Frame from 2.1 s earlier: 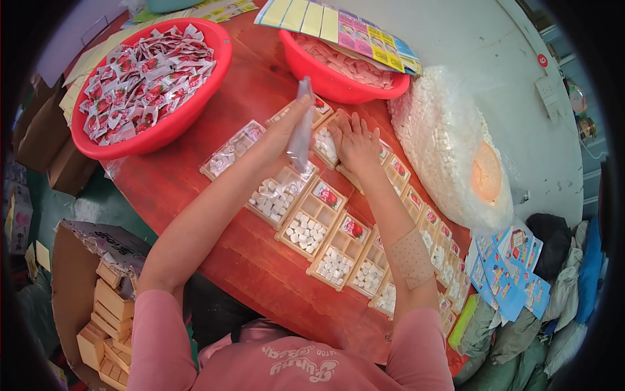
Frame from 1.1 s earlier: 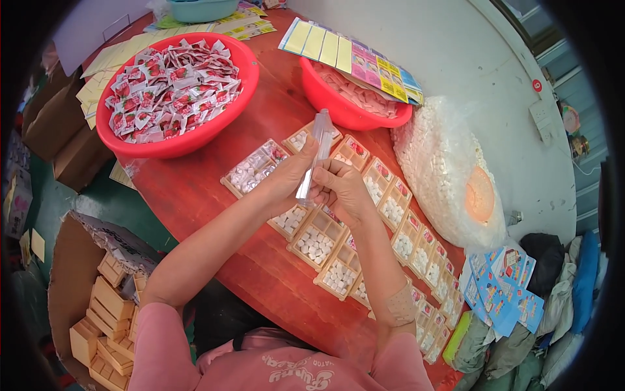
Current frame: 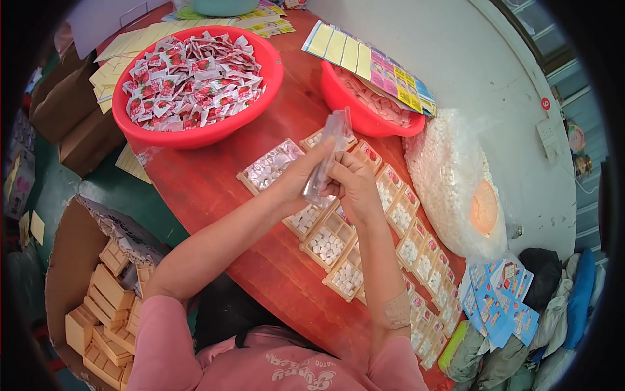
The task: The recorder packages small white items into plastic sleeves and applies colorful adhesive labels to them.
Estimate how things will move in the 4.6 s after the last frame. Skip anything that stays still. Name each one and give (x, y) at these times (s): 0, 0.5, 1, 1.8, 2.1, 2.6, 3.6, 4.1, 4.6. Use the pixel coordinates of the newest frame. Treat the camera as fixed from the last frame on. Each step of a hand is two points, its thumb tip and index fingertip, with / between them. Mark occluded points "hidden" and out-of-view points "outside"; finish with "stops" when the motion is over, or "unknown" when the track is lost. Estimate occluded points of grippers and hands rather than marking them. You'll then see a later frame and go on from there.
stack of clear plastic lids: (327, 158) (334, 159) (330, 165) (296, 118) (307, 116) (302, 114) (307, 116) (317, 115) (298, 111)
single clear plastic lid: hidden (351, 137) (346, 148) (352, 153) (332, 146) (376, 134) (330, 142) (330, 141) (325, 141)
left hand: (326, 137)/(336, 162) (318, 127)/(346, 164) (332, 147)/(341, 181) (307, 114)/(308, 120) (324, 117)/(320, 119) (316, 117)/(313, 118) (326, 113)/(314, 120) (330, 122)/(324, 125) (318, 101)/(309, 112)
right hand: (330, 161)/(324, 163) (341, 158)/(334, 162) (329, 176)/(327, 179) (353, 151)/(349, 152) (345, 146)/(338, 149) (387, 117)/(373, 130) (339, 134)/(343, 139) (336, 134)/(347, 127) (310, 140)/(321, 121)

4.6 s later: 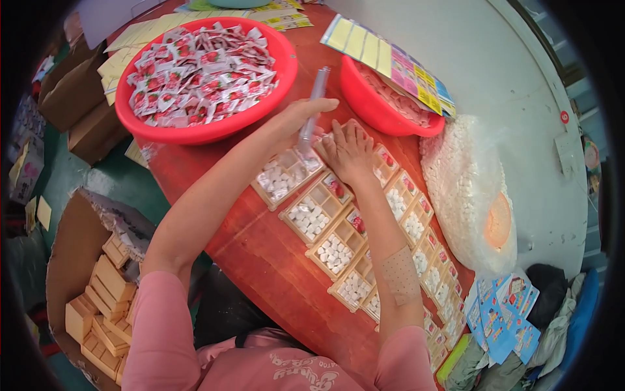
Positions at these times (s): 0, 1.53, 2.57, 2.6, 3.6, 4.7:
stack of clear plastic lids: (312, 109) (97, 260) (124, 282) stops
sheet of pink and yellow labels: (389, 60) (389, 60) (393, 57) (392, 57) (410, 376) (414, 379)
pink adhesive label: (397, 65) (397, 65) (397, 65) (397, 65) (395, 349) (408, 374)
pink adhesive label: (410, 74) (410, 74) (410, 74) (410, 74) (374, 340) (425, 367)
left hand: (334, 101)/(325, 111) (110, 276)/(85, 257) (104, 262)/(86, 254) (101, 262)/(84, 255) (361, 322)/(378, 280) (405, 372)/(422, 349)
right hand: (325, 140)/(337, 121) (323, 141)/(333, 131) (381, 71)/(383, 70) (380, 69)/(382, 68) (464, 341)/(449, 334) (454, 390)/(459, 381)

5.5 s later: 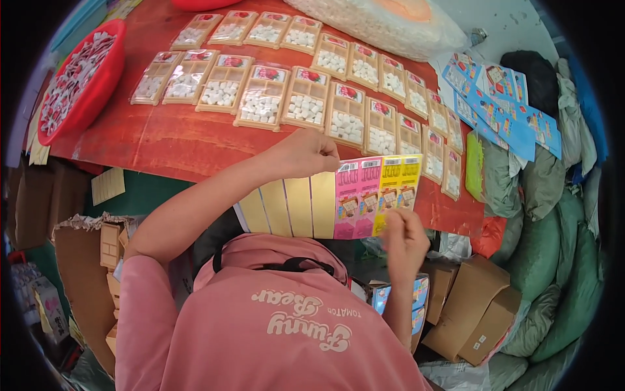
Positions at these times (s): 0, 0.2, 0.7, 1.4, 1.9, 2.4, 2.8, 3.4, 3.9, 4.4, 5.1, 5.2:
sheet of pink and yellow labels: (327, 201) (334, 205) (333, 207) (330, 205) (333, 204) (334, 204) (342, 197) (270, 196) (264, 186) stops
pink adhesive label: (347, 200) (349, 203) (351, 207) (348, 205) (350, 204) (354, 204) (409, 221) (330, 202) (340, 186) (340, 171) (327, 179) (327, 182)
pink adhesive label: (368, 199) (377, 176) (375, 177) (375, 174) (377, 169) (370, 206) (376, 175) (306, 230) (276, 201) stops
lidded tan tray of white candies: (156, 78) (156, 78) (156, 78) (156, 78) (156, 78) (156, 78) (156, 78) (156, 78) (166, 76) (158, 133) (154, 149) (154, 149)
left hand: (334, 166)/(329, 168) (336, 173)/(334, 174) (346, 179)/(345, 179) (344, 173)/(341, 173) (348, 175)/(344, 175) (349, 179)/(339, 173) (336, 166)/(328, 162) (306, 152)/(305, 145) (174, 79)/(164, 64) (179, 132)/(147, 128) (233, 146)/(216, 110) (284, 178)/(288, 147)
right hand: (393, 213)/(390, 215) (352, 190)/(354, 184) (354, 188)/(354, 186) (354, 185)/(350, 186) (355, 184)/(355, 184) (373, 183)/(371, 172) (455, 224)/(455, 228) (354, 159)/(360, 155) (361, 145)/(366, 141) (354, 125)/(358, 118) (337, 136)/(340, 126) (334, 144)/(336, 132)

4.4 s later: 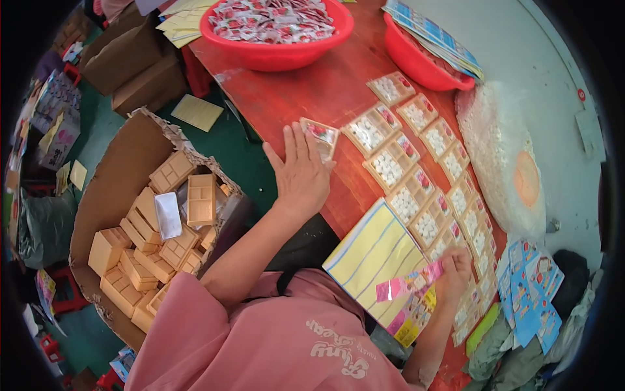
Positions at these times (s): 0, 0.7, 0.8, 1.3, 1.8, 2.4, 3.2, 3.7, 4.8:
pink adhesive label: (412, 282) (402, 282) (401, 284) (413, 302) (341, 156) (371, 165) (375, 169) (335, 154) (323, 161)
lidded tan tray of white candies: (312, 147) (307, 161) (307, 161) (307, 161) (307, 161) (306, 161) (311, 160) (304, 166) (304, 166)
left hand: (329, 161)/(304, 131) (372, 220)/(382, 184) (381, 264)/(399, 245) (393, 263)/(405, 247) (305, 141)/(307, 132) (305, 189)/(305, 175) (304, 206)/(305, 183) (281, 116)/(303, 117) (302, 144)/(297, 129)
right hand: (443, 258)/(448, 256) (429, 259)/(435, 252) (424, 262)/(431, 255) (468, 257)/(479, 258) (387, 162)/(397, 157) (411, 178)/(422, 167) (405, 178)/(413, 165) (382, 161)/(390, 149) (351, 173)/(359, 163)

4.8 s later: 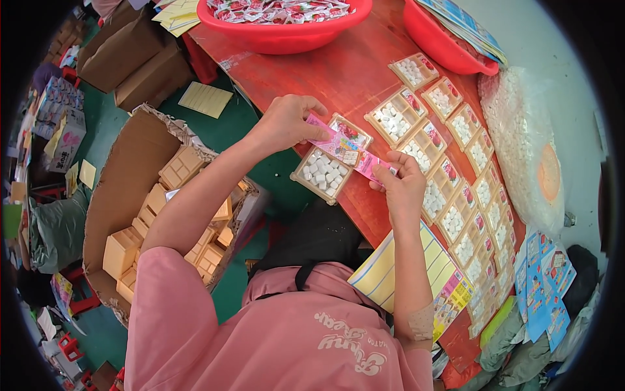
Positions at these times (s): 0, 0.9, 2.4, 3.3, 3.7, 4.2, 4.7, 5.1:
pink adhesive label: (349, 152) (327, 177) (327, 190) (304, 163) (300, 162) (315, 160) (301, 160) (307, 165)
lidded tan tray of white candies: (332, 158) (332, 158) (323, 201) (298, 187) (296, 184) (304, 180) (301, 173) (307, 178)
left hand: (326, 135)/(320, 117) (303, 153)/(295, 152) (302, 183)/(315, 185) (305, 192)/(320, 202) (311, 193)/(320, 197) (312, 186)/(334, 199) (307, 183)/(309, 199) (315, 191)/(313, 205)
right hand: (379, 165)/(386, 155) (358, 190)/(359, 181) (359, 187)/(358, 183) (331, 174)/(333, 172) (325, 176)/(328, 173) (333, 177)/(340, 175) (363, 169)/(372, 163) (365, 181)/(375, 178)

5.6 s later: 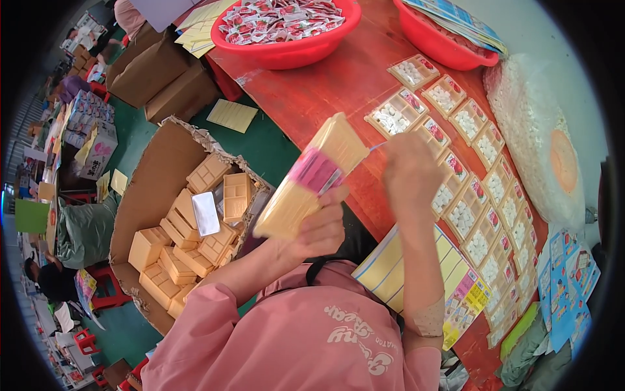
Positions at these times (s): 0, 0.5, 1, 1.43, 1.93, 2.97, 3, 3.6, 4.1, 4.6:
sheet of pink and yellow labels: (422, 279) (422, 279) (422, 279) (427, 281) (411, 292) (415, 295) (416, 295) (415, 296) (417, 292) (421, 297)
pink adhesive label: (311, 169) (320, 117) (308, 86) (322, 92) stops
pink adhesive label: (458, 293) (458, 293) (458, 293) (474, 305) (457, 319) (459, 318) (459, 317) (459, 317) (457, 327) (486, 324)
lidded tan tray of white candies: (311, 178) (315, 125) (301, 93) (320, 99) stops
left hand: (320, 187)/(319, 203) (300, 102)/(311, 117) (302, 75)/(285, 78) (428, 252)/(442, 239) (448, 280)/(452, 268) (453, 284)/(452, 281) (454, 284)/(453, 282) (455, 286)/(449, 277) (451, 279)/(449, 271) (448, 230)/(458, 220)
right hand: (394, 145)/(396, 149) (472, 314)/(465, 318) outside (431, 384)/(430, 389) (431, 378)/(433, 374) (458, 294)/(460, 292) (458, 294)/(460, 292) (455, 309)/(453, 308) (473, 330)/(475, 329) (495, 326)/(497, 327)

